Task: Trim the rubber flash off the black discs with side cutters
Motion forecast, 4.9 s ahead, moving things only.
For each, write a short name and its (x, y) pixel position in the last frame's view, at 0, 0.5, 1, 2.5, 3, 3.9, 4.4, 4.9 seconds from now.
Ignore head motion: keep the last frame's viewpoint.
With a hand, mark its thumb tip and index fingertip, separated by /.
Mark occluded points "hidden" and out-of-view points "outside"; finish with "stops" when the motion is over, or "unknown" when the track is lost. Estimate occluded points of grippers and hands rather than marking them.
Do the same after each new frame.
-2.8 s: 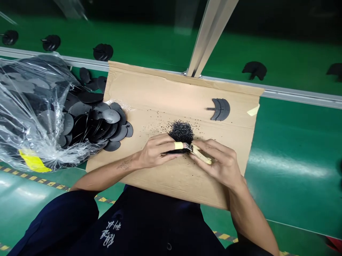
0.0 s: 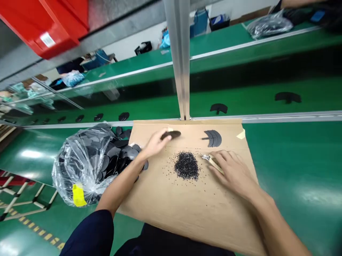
black disc with crescent piece attached: (172, 134) (164, 112) (151, 114) stops
black oval disc: hidden hidden hidden (135, 150) (172, 163) (171, 165) stops
black crescent piece with stem: (219, 108) (219, 108) (219, 108) (208, 162) (193, 167) (191, 171) (192, 171) (193, 173)
left hand: (169, 134)/(171, 132) (167, 111)/(165, 107) (186, 120)/(183, 121) (136, 152)/(134, 153) (178, 163)/(177, 160) (172, 160)/(171, 159) (172, 159)/(168, 161) (175, 163)/(170, 162)
right hand: (209, 163)/(208, 156) (211, 162)/(214, 161) (206, 164)/(210, 162) (196, 163)/(195, 158) (178, 164)/(184, 165) (176, 168)/(181, 168) (177, 167)/(182, 169) (178, 166)/(186, 172)

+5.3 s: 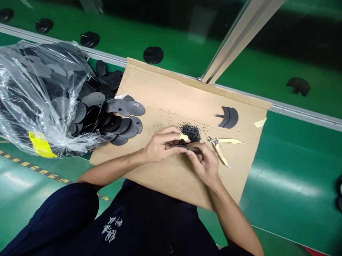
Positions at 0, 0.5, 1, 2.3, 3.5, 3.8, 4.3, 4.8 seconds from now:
yellow-handled side cutters: (220, 146) (220, 146) (220, 146) (220, 146) (220, 146) (219, 149) (211, 153) (206, 156)
black oval disc: (185, 148) (183, 151) (183, 153) (182, 164) (186, 154) (178, 148) (185, 147) (187, 148)
black crescent piece with stem: (189, 149) (187, 152) (187, 155) (186, 164) (190, 155) (181, 149) (188, 148) (190, 149)
left hand: (188, 151)/(190, 140) (188, 154)/(191, 146) (187, 156)/(191, 149) (184, 164)/(187, 163) (187, 158)/(192, 148) (186, 153)/(192, 144) (186, 151)/(191, 142) (186, 153)/(191, 146)
right hand: (186, 149)/(187, 149) (185, 150)/(183, 150) (185, 152)/(182, 153) (185, 158)/(181, 155) (195, 157)/(195, 150) (216, 152)/(222, 136) (202, 156)/(203, 140) (199, 156)/(201, 144)

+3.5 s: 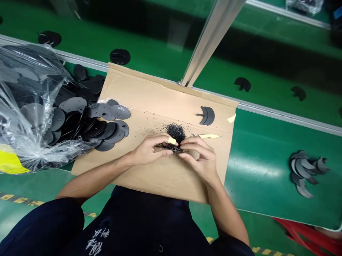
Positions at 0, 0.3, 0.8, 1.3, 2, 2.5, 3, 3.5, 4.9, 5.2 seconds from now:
yellow-handled side cutters: (206, 137) (201, 142) (193, 146) (190, 149) (196, 147) (196, 164) (191, 152) (190, 153) (213, 155) (208, 151)
black oval disc: (171, 148) (165, 144) (170, 142) (171, 145) (171, 140) (176, 149) (175, 151) (176, 150) (166, 66) (153, 63)
black crescent piece with stem: (174, 149) (168, 144) (173, 143) (173, 145) (174, 141) (178, 150) (178, 152) (179, 151) (169, 66) (156, 64)
left hand: (173, 153)/(177, 144) (172, 148)/(177, 140) (172, 146)/(176, 139) (172, 149)/(176, 142) (171, 144)/(173, 138) (168, 144)/(178, 144) (171, 149)/(177, 147) (173, 153)/(178, 145) (163, 67)/(163, 62) (148, 123)/(150, 124)
right hand: (180, 152)/(180, 145) (199, 146)/(202, 132) (187, 150)/(185, 135) (184, 151)/(184, 139) (186, 151)/(189, 138) (188, 158)/(185, 149) (187, 150)/(184, 140) (189, 148)/(186, 144) (223, 160)/(217, 152) (243, 96)/(232, 90)

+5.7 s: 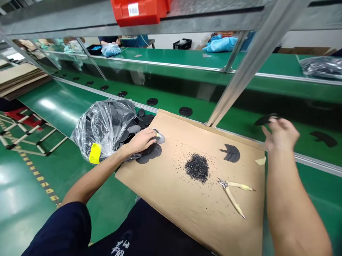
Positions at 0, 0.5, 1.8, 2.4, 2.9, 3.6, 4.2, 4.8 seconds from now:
black oval disc: (158, 138) (182, 158) (191, 173) (190, 174) (190, 172) (190, 180) (190, 184) (190, 187)
black crescent piece with stem: (267, 119) (205, 166) (194, 178) (194, 178) (195, 177) (193, 186) (192, 191) (192, 194)
left hand: (155, 140)/(158, 139) (180, 154)/(180, 152) (189, 168)/(180, 170) (189, 170)/(184, 170) (191, 176)/(193, 166) (190, 180)/(194, 179) (193, 190)/(194, 183) (192, 192)/(195, 185)
right hand: (271, 115)/(260, 115) (199, 162)/(201, 158) (191, 170)/(188, 177) (189, 173)/(189, 179) (191, 176)/(187, 169) (193, 184)/(188, 175) (193, 189)/(187, 178) (191, 191)/(185, 178)

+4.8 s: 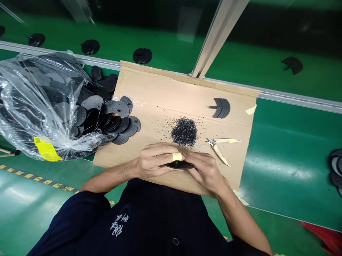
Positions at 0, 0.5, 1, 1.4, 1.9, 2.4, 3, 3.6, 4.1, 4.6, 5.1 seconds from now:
yellow-handled side cutters: (218, 146) (219, 147) (204, 161) (199, 161) (208, 157) (211, 173) (206, 159) (204, 160) (207, 157) (211, 145) (209, 166)
black oval disc: (178, 165) (171, 149) (174, 155) (175, 158) (172, 147) (183, 154) (182, 159) (182, 158) (186, 155) (186, 139) (186, 146)
black crescent piece with stem: (183, 166) (175, 149) (178, 156) (178, 159) (175, 148) (186, 155) (186, 160) (186, 160) (189, 157) (189, 141) (190, 147)
left hand: (183, 165)/(186, 158) (173, 149)/(178, 141) (182, 160)/(184, 151) (182, 162)/(181, 154) (180, 152)/(181, 145) (176, 146)/(188, 146) (179, 153)/(188, 150) (181, 157)/(188, 152) (176, 147)/(190, 147) (180, 141)/(184, 135) (189, 155)/(192, 137)
right hand: (182, 162)/(173, 152) (214, 152)/(221, 135) (194, 167)/(194, 147) (195, 163)/(191, 151) (197, 160)/(198, 148) (199, 165)/(197, 156) (203, 156)/(199, 147) (209, 153)/(200, 153) (204, 154)/(199, 147) (211, 146)/(207, 134) (205, 149)/(198, 149)

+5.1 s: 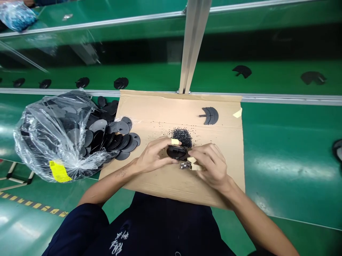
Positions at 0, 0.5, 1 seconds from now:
yellow-handled side cutters: (192, 165) (194, 155) (214, 140)
black oval disc: (177, 152) (180, 140) (155, 84)
black crescent piece with stem: (180, 153) (183, 141) (158, 84)
left hand: (180, 160)/(182, 143) (175, 136)/(177, 137) (157, 79)/(154, 76)
right hand: (194, 153)/(187, 153) (194, 151)/(188, 144) (213, 139)/(209, 133)

